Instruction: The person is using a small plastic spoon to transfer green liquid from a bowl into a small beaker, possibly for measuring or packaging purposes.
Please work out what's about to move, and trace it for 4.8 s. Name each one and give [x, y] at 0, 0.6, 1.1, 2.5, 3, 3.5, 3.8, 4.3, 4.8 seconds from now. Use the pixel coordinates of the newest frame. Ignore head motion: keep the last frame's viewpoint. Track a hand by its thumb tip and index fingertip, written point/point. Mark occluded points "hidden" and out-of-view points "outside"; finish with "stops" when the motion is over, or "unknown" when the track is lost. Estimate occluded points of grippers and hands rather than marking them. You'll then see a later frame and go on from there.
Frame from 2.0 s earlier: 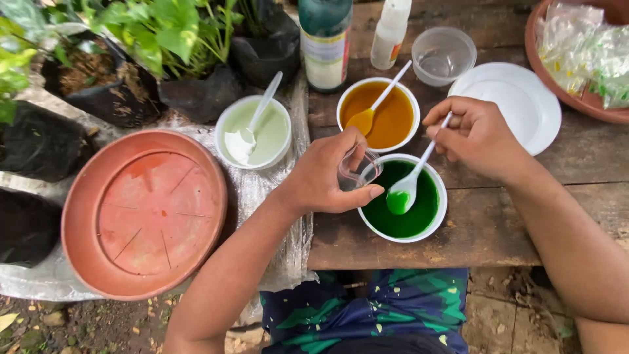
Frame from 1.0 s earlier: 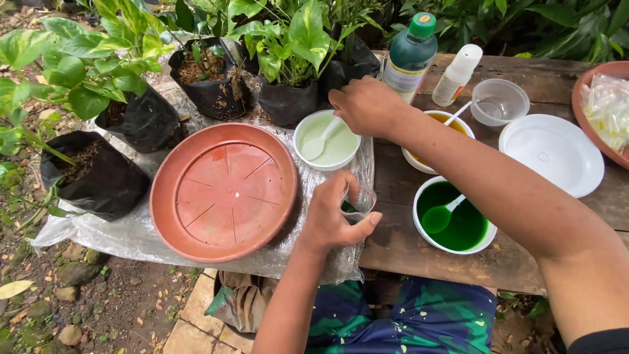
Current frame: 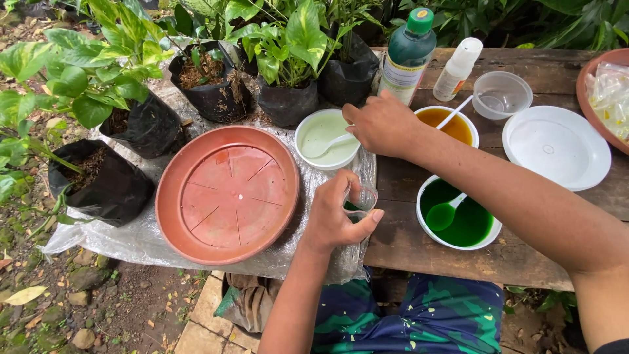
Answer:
white plastic spoon: [331, 144] [334, 139] [344, 130] [484, 204] [417, 138] [345, 120] [338, 134] [345, 142] [347, 133]
right hand: [348, 127]/[352, 118] [354, 121]/[358, 122] [367, 109]/[374, 117] [524, 199]/[534, 205] [451, 129]/[454, 137] [366, 108]/[376, 114] [358, 121]/[367, 125] [365, 124]/[377, 131] [370, 115]/[376, 127]

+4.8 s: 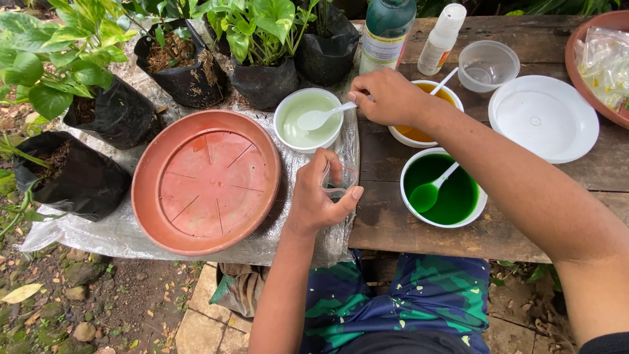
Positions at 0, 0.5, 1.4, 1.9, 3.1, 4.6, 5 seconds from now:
white plastic spoon: [328, 113] [371, 102] [464, 177] [400, 119] [324, 107] [475, 182] [477, 179]
right hand: [351, 93]/[359, 106] [402, 81]/[415, 97] [502, 172]/[518, 178] [440, 113]/[441, 111] [345, 96]/[348, 95] [510, 185]/[507, 180] [521, 183]/[529, 185]

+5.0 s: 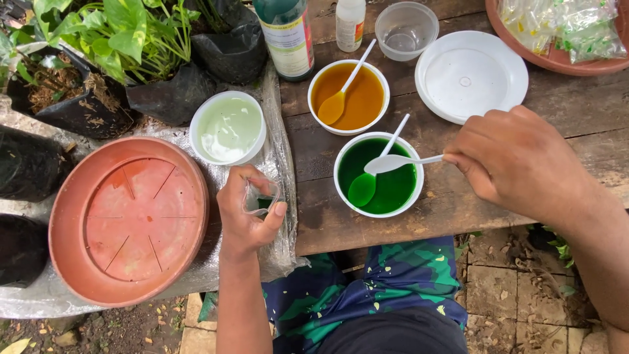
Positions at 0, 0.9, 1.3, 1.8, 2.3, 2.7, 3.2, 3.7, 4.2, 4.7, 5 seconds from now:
white plastic spoon: [408, 161] [232, 113] [229, 120] [242, 116] [304, 117] [384, 152] [411, 163] [405, 173] [269, 128] [223, 109] [223, 115]
right hand: [450, 159]/[458, 160] [260, 107]/[264, 99] [257, 107]/[261, 103] [275, 102]/[276, 99] [342, 98]/[347, 101] [413, 139]/[414, 141] [445, 159]/[444, 156] [440, 177]/[443, 169] [310, 119]/[309, 106] [258, 103]/[255, 91] [256, 108]/[254, 96]

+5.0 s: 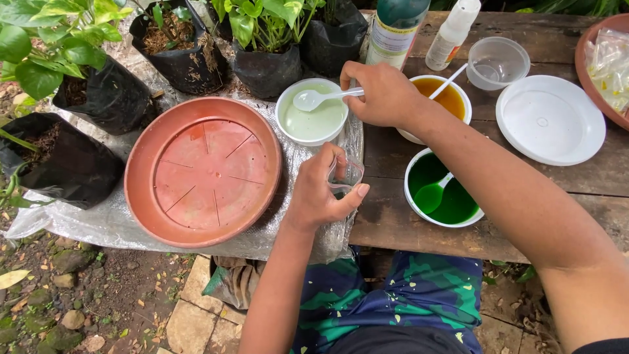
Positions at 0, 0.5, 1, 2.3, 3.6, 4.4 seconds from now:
small clear plastic beaker: [345, 175] [342, 178] [344, 179] [346, 178] [344, 177] [420, 141]
white plastic spoon: [326, 96] [333, 97] [418, 106] [488, 200] [327, 98] [327, 98]
left hand: [365, 185]/[342, 169] [365, 184]/[343, 170] [365, 185]/[344, 171] [367, 186]/[346, 167] [366, 189]/[343, 175] [437, 156]/[419, 132]
right hand: [346, 100]/[347, 88] [352, 101]/[356, 92] [449, 112]/[449, 102] [550, 214]/[538, 212] [472, 105]/[485, 97] [470, 144]/[468, 137]

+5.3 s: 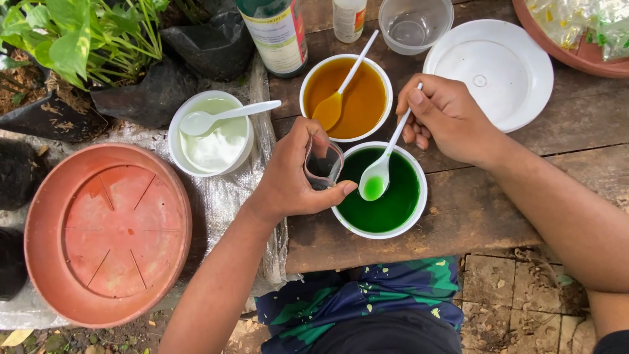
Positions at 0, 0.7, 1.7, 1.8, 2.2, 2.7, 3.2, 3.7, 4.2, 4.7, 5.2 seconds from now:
white plastic spoon: [387, 153] [399, 150] [377, 138] [377, 139] [421, 125] [394, 153] [388, 157] [401, 171] [404, 169] [411, 160] [390, 131]
right hand: [410, 90]/[398, 115] [421, 78]/[409, 101] [446, 109]/[423, 113] [443, 115]/[420, 117] [488, 46]/[463, 75] [417, 85]/[402, 114] [412, 90]/[396, 116] [405, 105]/[398, 133] [411, 100]/[402, 128] [426, 85]/[417, 112] [462, 68]/[438, 92]

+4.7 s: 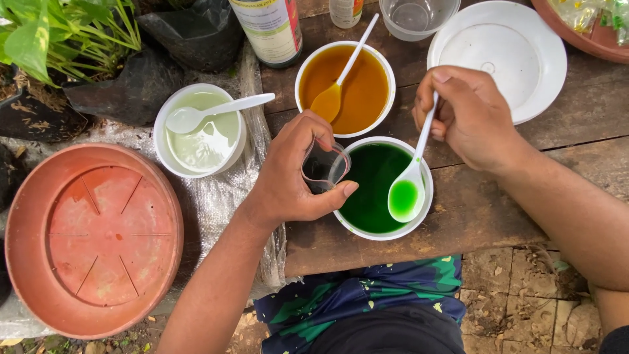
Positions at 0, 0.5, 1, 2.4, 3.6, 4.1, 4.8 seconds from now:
white plastic spoon: [418, 157] [396, 127] [371, 138] [388, 149] [391, 121] [371, 129] [427, 123]
right hand: [435, 76]/[424, 105] [477, 57]/[449, 84] [461, 98]/[417, 104] [419, 78]/[399, 108] [485, 64]/[446, 84] [464, 90]/[418, 97] [483, 35]/[454, 72]

